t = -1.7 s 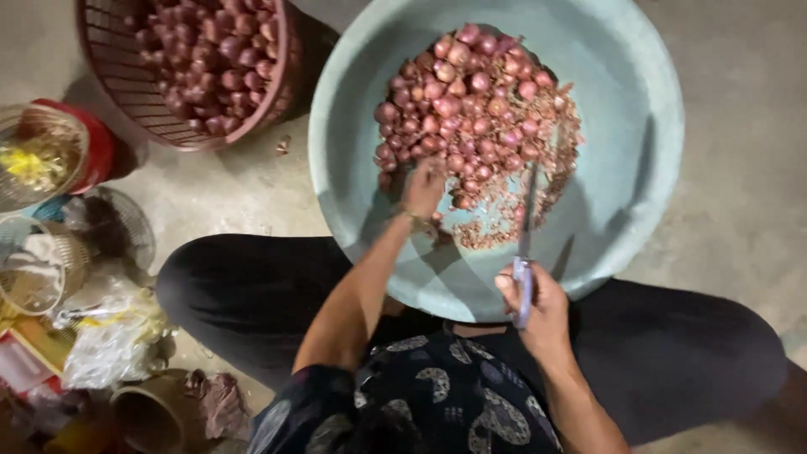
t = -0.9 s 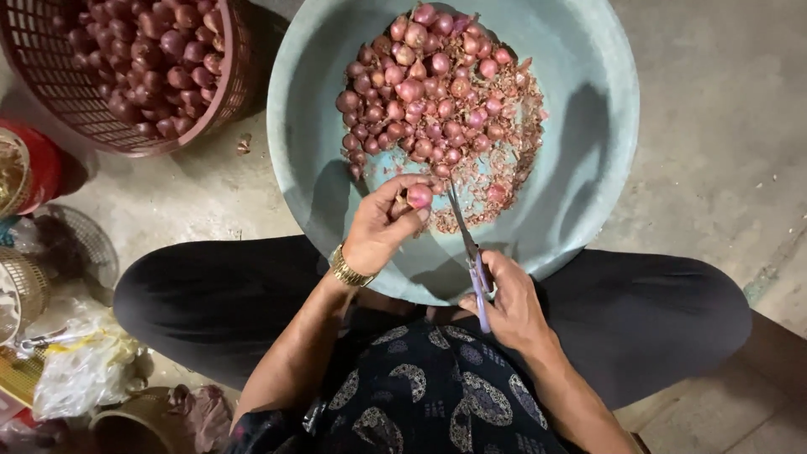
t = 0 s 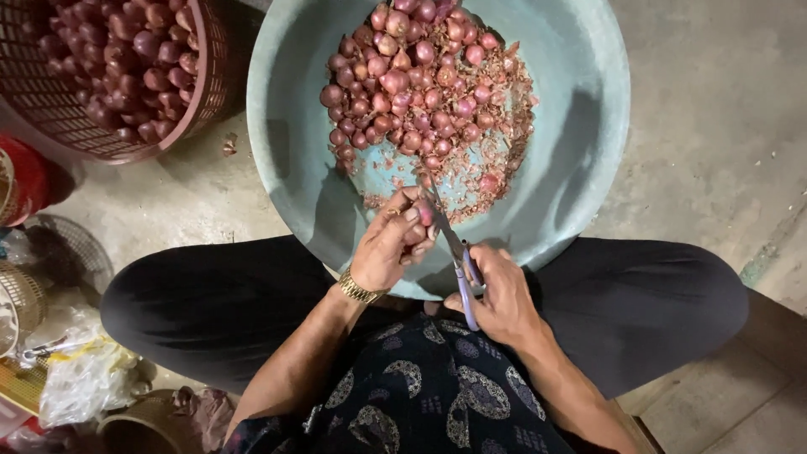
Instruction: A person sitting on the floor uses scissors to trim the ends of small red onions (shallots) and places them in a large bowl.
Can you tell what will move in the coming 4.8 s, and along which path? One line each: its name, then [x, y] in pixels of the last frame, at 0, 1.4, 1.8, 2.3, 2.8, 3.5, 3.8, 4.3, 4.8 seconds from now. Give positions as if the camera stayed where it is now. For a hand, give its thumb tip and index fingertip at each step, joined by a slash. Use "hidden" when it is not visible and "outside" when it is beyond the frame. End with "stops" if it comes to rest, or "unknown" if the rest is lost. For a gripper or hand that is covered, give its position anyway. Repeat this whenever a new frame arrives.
purple-handled scissors: [458, 253] [447, 251] [449, 254] [455, 260] [453, 255] [477, 225] [477, 224] [482, 225] [475, 228]
red shallot: [415, 235] [411, 217] [414, 218] [401, 206] [421, 218] [389, 211] [223, 92] hidden hidden
left hand: [413, 208]/[429, 200] [418, 233]/[418, 203] [421, 231]/[420, 204] [398, 212]/[393, 192] [415, 223]/[416, 205] [368, 210]/[404, 184] [208, 148]/[229, 132] [427, 158]/[426, 155] [411, 149]/[406, 137]
right hand: [441, 304]/[468, 274] [427, 306]/[460, 266] [441, 291]/[457, 279] [441, 301]/[459, 270] [443, 286]/[458, 273] [466, 258]/[461, 255] [468, 259]/[464, 254] [466, 255]/[466, 257] [454, 260]/[460, 253]

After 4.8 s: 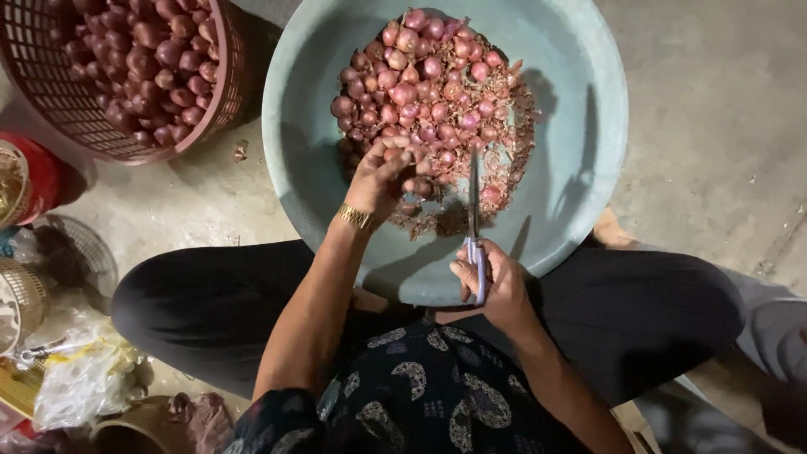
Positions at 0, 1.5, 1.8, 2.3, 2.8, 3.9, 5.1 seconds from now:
purple-handled scissors: [474, 232] [461, 253] [452, 247] [456, 247] [450, 253] [451, 254] [475, 232]
red shallot: [415, 156] [405, 201] [410, 217] hidden hidden hidden hidden
red shallot: [417, 187] hidden [387, 218] [392, 208] [396, 197] [403, 199] hidden
left hand: [413, 152]/[407, 141] [405, 202]/[406, 185] [412, 212]/[407, 204] [266, 141]/[274, 131] [382, 195]/[392, 167] [388, 204]/[390, 191] [179, 131]/[186, 89]
right hand: [452, 264]/[459, 257] [448, 295]/[461, 270] [434, 294]/[464, 268] [449, 284]/[464, 274] [433, 301]/[459, 272] [436, 306]/[464, 270] [461, 258]/[465, 264]

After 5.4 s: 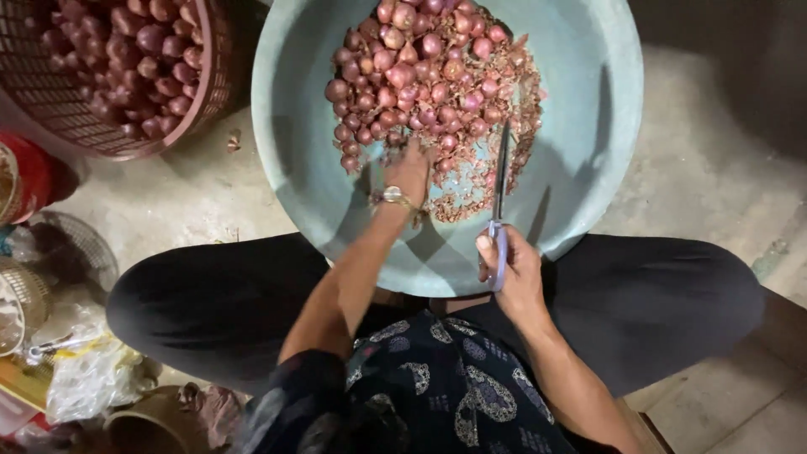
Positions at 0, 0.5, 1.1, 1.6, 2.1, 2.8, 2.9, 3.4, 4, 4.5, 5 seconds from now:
purple-handled scissors: [497, 217] [489, 220] [452, 231] [460, 236] [451, 245] stops
red shallot: hidden hidden [417, 194] [417, 199] [402, 193] [410, 207] [355, 181] hidden hidden hidden hidden
red shallot: hidden hidden [400, 214] [398, 215] [399, 222] [401, 231] [354, 211] [363, 180] [411, 203] [409, 208] [410, 194]
left hand: [427, 161]/[424, 141] [423, 146]/[419, 143] [423, 211]/[418, 184] [422, 207]/[420, 188] [385, 182]/[410, 184] [385, 187]/[404, 210] [333, 169]/[352, 197] [358, 173]/[356, 142] [418, 210]/[410, 187] [400, 197]/[404, 191] [391, 190]/[388, 190]
right hand: [480, 238]/[477, 249] [468, 252]/[472, 254] [442, 276]/[474, 246] [453, 270]/[470, 262] [438, 298]/[465, 266] [446, 283]/[463, 280] [452, 280]/[467, 272] [444, 282]/[457, 271] [433, 292]/[465, 263] [447, 272]/[459, 273] [440, 289]/[465, 262]

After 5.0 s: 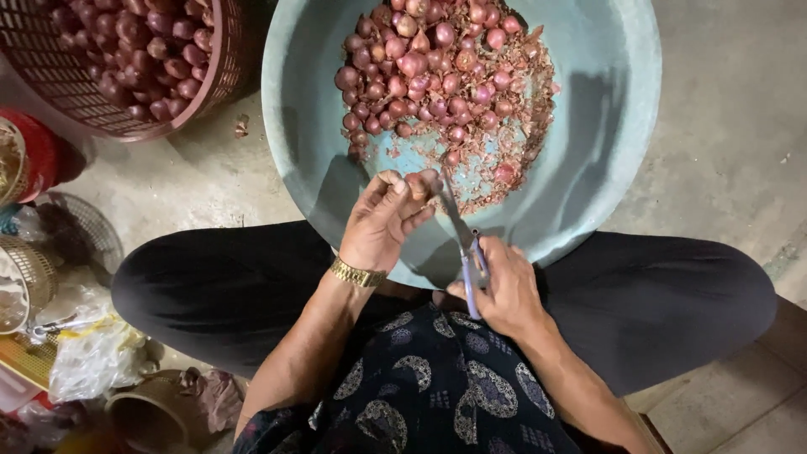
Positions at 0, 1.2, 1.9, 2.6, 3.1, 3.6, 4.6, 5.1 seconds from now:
purple-handled scissors: [464, 240] [493, 222] [471, 228] [468, 244] [479, 232] [483, 232] [467, 236] [464, 234]
red shallot: hidden hidden [437, 168] [437, 203] [410, 171] hidden hidden hidden
red shallot: hidden hidden hidden hidden hidden hidden [415, 173] [432, 198]
red shallot: hidden hidden hidden hidden hidden hidden [396, 185] [405, 208]
left hand: [401, 182]/[398, 182] [429, 187]/[418, 180] [422, 164]/[433, 150] [437, 196]/[436, 189] [389, 161]/[397, 155] [369, 142]/[363, 140] [434, 190]/[427, 157] [439, 216]/[431, 190]
right hand: [448, 283]/[473, 257] [471, 252]/[483, 252] [452, 279]/[483, 249] [460, 275]/[466, 272] [467, 270]/[474, 254] [472, 262]/[474, 255] [448, 284]/[473, 251] [455, 277]/[473, 256]

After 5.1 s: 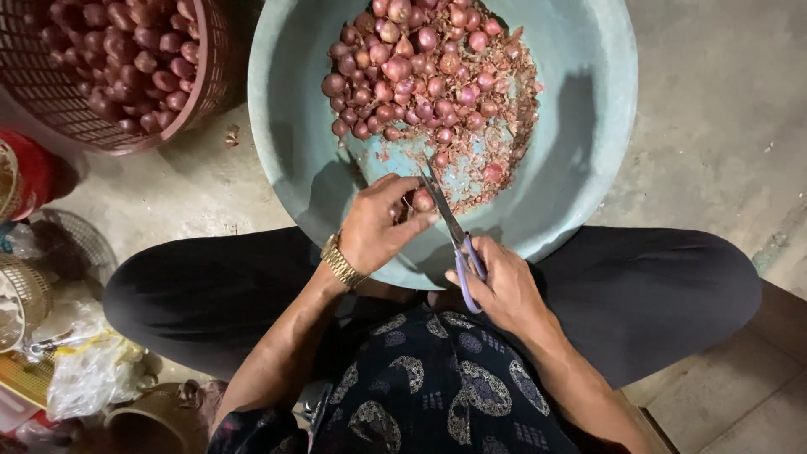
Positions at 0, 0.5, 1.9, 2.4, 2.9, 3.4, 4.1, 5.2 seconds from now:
red shallot: [424, 199] [416, 195] [411, 196] [414, 197] [411, 206] [350, 178] hidden hidden
red shallot: [397, 211] hidden hidden [404, 223] [389, 220] [398, 209] [411, 195] [412, 198]
left hand: [431, 218]/[422, 192] [419, 199]/[417, 183] [402, 198]/[411, 174] [395, 191]/[415, 183] [421, 220]/[413, 194] [346, 179]/[351, 187] [399, 202]/[412, 171] [401, 193]/[411, 189]
right hand: [449, 277]/[467, 256] [453, 272]/[464, 264] [443, 284]/[473, 262] [448, 278]/[457, 271] [453, 274]/[457, 267] [457, 267]/[462, 260] [442, 279]/[452, 256] [428, 306]/[461, 252]

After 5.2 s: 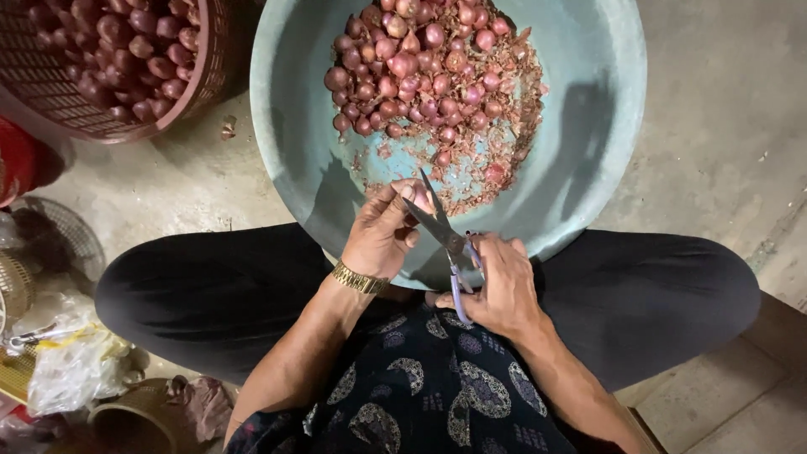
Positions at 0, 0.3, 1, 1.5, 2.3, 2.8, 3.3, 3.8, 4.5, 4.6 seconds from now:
purple-handled scissors: [451, 243] [457, 242] [460, 241] [474, 242] [486, 225] [514, 214] [495, 212] [484, 212] [479, 238] [480, 237]
left hand: [405, 190]/[415, 186] [406, 191]/[414, 181] [434, 213]/[427, 191] [406, 201]/[404, 174] [264, 147]/[271, 119] [446, 180]/[456, 156] [437, 153]/[447, 136] [428, 133]/[432, 134] [454, 216]/[462, 188] [461, 224]/[465, 201]
right hand: [430, 306]/[464, 252] [434, 309]/[468, 252] [452, 284]/[458, 270] [454, 285]/[472, 257] [468, 259]/[476, 253] [492, 242]/[495, 234] [475, 236]/[482, 241] [463, 239]/[474, 242] [463, 289]/[494, 249] [463, 288]/[494, 246]

